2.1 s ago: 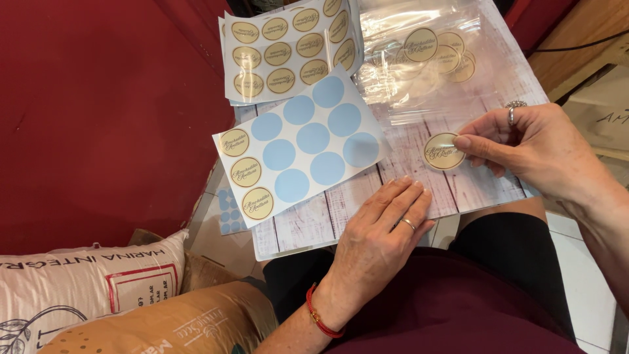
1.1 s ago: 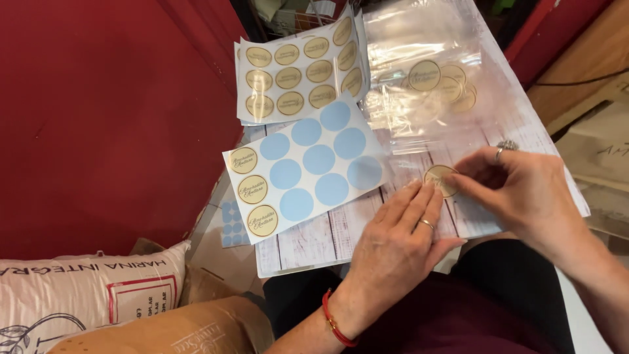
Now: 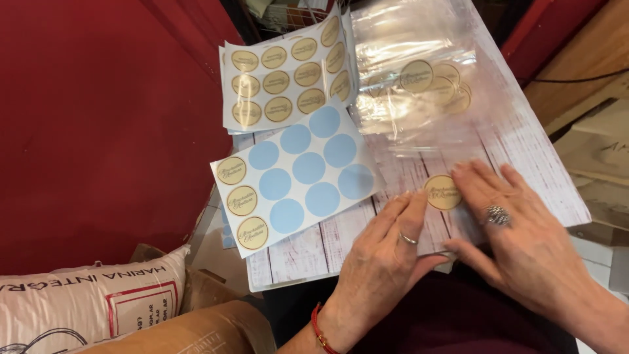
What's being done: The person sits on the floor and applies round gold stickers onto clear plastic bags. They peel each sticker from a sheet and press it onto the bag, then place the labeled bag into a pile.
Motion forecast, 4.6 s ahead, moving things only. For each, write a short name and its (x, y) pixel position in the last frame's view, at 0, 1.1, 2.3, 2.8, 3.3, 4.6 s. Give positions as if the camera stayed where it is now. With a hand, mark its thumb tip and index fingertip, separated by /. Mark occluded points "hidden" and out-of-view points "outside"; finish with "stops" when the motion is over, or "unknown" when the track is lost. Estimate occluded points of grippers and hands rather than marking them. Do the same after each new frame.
round gold sticker: (443, 193) hidden (407, 102) stops
clear plastic bag: (434, 160) outside (411, 74) (401, 83) stops
sticker sheet with blue circles: (297, 175) (297, 175) (297, 175) (297, 175) (297, 175) (287, 186)
left hand: (446, 256)/(424, 194) (442, 263)/(433, 191) (451, 273)/(439, 200) (454, 274)/(442, 198) (458, 274)/(447, 203) (365, 248)/(330, 198)
right hand: (446, 246)/(454, 175) outside/(440, 17) (412, 50)/(411, 6) (406, 50)/(398, 6) (406, 9)/(410, 4) (328, 66)/(320, 46)

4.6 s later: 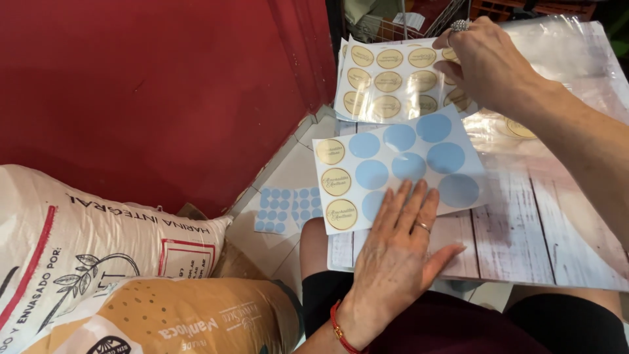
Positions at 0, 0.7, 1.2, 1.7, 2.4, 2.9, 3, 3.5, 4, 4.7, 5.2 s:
round gold sticker: (341, 214) (341, 214) (341, 214) (341, 214) (341, 214) (341, 214) (341, 214) (341, 214) (341, 214) (357, 218) (371, 229)
clear plastic bag: (423, 74) (426, 80) (530, 214) (534, 216) (523, 189) (565, 212) (557, 195) (524, 182) (537, 193) stops
sticker sheet with blue circles: (393, 169) (398, 173) (407, 173) (407, 173) (407, 173) (407, 173) (407, 173) (407, 173) (407, 173) (412, 174) (408, 178)
left hand: (463, 248)/(435, 192) (461, 252)/(437, 196) (479, 224)/(488, 206) (495, 153)/(476, 173) (445, 136)/(445, 129) (499, 269)/(497, 263) (526, 291)/(515, 288) (552, 303)/(551, 246) (388, 230)/(364, 211) (354, 234)/(354, 230) (370, 239)/(370, 231)
right hand: (445, 71)/(444, 50) (455, 46)/(454, 41) (568, 232)/(571, 195) (612, 236)/(597, 240) outside/(614, 196) outside (613, 90)/(597, 92) (545, 82)/(530, 77) (416, 196)/(407, 185) (372, 235)/(363, 217) (392, 243)/(383, 225)

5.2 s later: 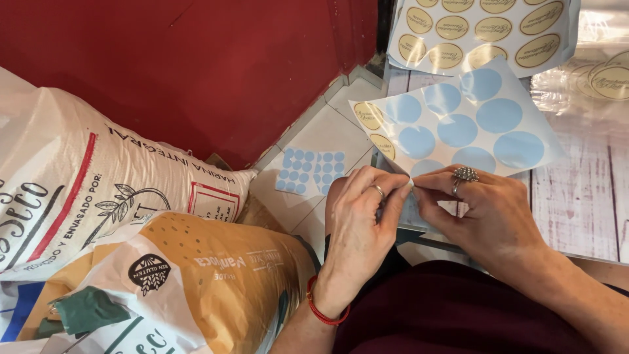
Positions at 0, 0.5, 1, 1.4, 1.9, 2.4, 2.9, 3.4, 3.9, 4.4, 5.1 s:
round gold sticker: (410, 181) (413, 187) (417, 185) (420, 164) (463, 167) (573, 219) outside (622, 173) stops
sticker sheet with blue circles: (452, 133) (438, 134) (442, 136) (454, 141) (439, 143) (435, 139) stops
left hand: (406, 192)/(408, 184) (407, 192)/(409, 190) (406, 198)/(406, 192) (375, 191)/(378, 195) (393, 199)/(376, 173) (542, 220)/(550, 206) (586, 249)/(603, 219) (566, 254)/(596, 225) (568, 255)/(596, 225) (606, 263)/(610, 197) (580, 258)/(602, 200)
right hand: (426, 202)/(419, 182) (424, 202)/(415, 189) (430, 195)/(423, 188) (441, 171)/(431, 169) (458, 209)/(467, 195) (557, 239)/(560, 207) outside outside/(627, 172) (624, 176)/(620, 176) (607, 183)/(619, 172) (604, 208)/(615, 164)

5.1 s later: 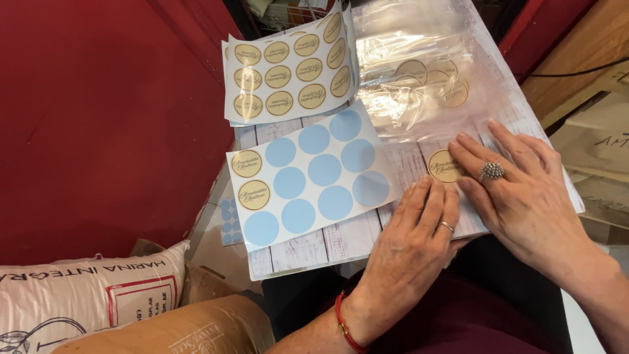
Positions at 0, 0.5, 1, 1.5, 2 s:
round gold sticker: (446, 165) (449, 169) (453, 175) (481, 217) (424, 85)
clear plastic bag: (435, 140) (435, 140) (441, 148) (476, 176) (421, 65)
left hand: (458, 239)/(451, 187) (440, 224)/(443, 191) (436, 227)/(445, 183) (470, 233)/(469, 229) (466, 231)/(461, 190)
right hand: (460, 189)/(455, 147) (456, 231)/(444, 176) (502, 182)/(518, 140) (503, 135)/(506, 126) (420, 7)/outside

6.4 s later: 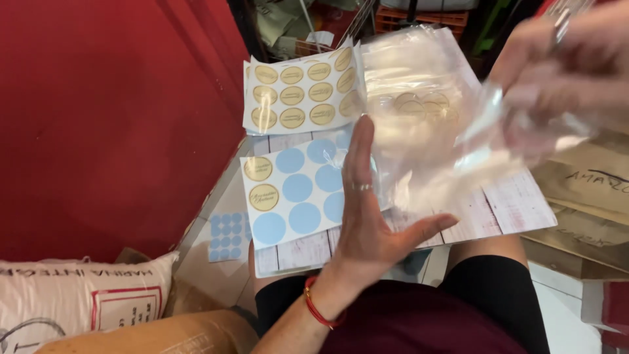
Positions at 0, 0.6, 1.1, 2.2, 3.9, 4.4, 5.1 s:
clear plastic bag: (462, 157) (423, 205) (381, 208) (325, 119) (438, 147) (449, 195) (400, 133)
clear plastic bag: hidden hidden hidden (285, 113) (271, 119) stops
left hand: (458, 224)/(382, 136) (396, 201)/(395, 202) (349, 226)/(352, 218) (261, 151)/(262, 151) (365, 146)/(362, 140) (380, 172)/(373, 176) (369, 55)/(375, 41)
right hand: (502, 109)/(491, 116) (439, 118)/(416, 108) (405, 128)/(404, 128) (359, 21)/(364, 33) unknown

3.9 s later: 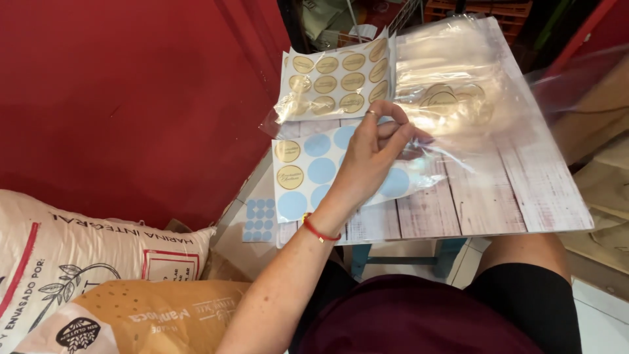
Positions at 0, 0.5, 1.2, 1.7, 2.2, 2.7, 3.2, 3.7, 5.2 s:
sticker sheet with blue circles: (336, 167) (336, 167) (336, 167) (336, 167) (336, 167) (353, 173) stops
clear plastic bag: (491, 133) (500, 183) (449, 118) (448, 145) (445, 156) stops
left hand: (410, 128)/(407, 122) (424, 155)/(416, 160) (423, 34)/(431, 19) (425, 178)/(437, 158) (299, 217)/(264, 189) (291, 202)/(293, 199) (300, 209)/(300, 204) stops

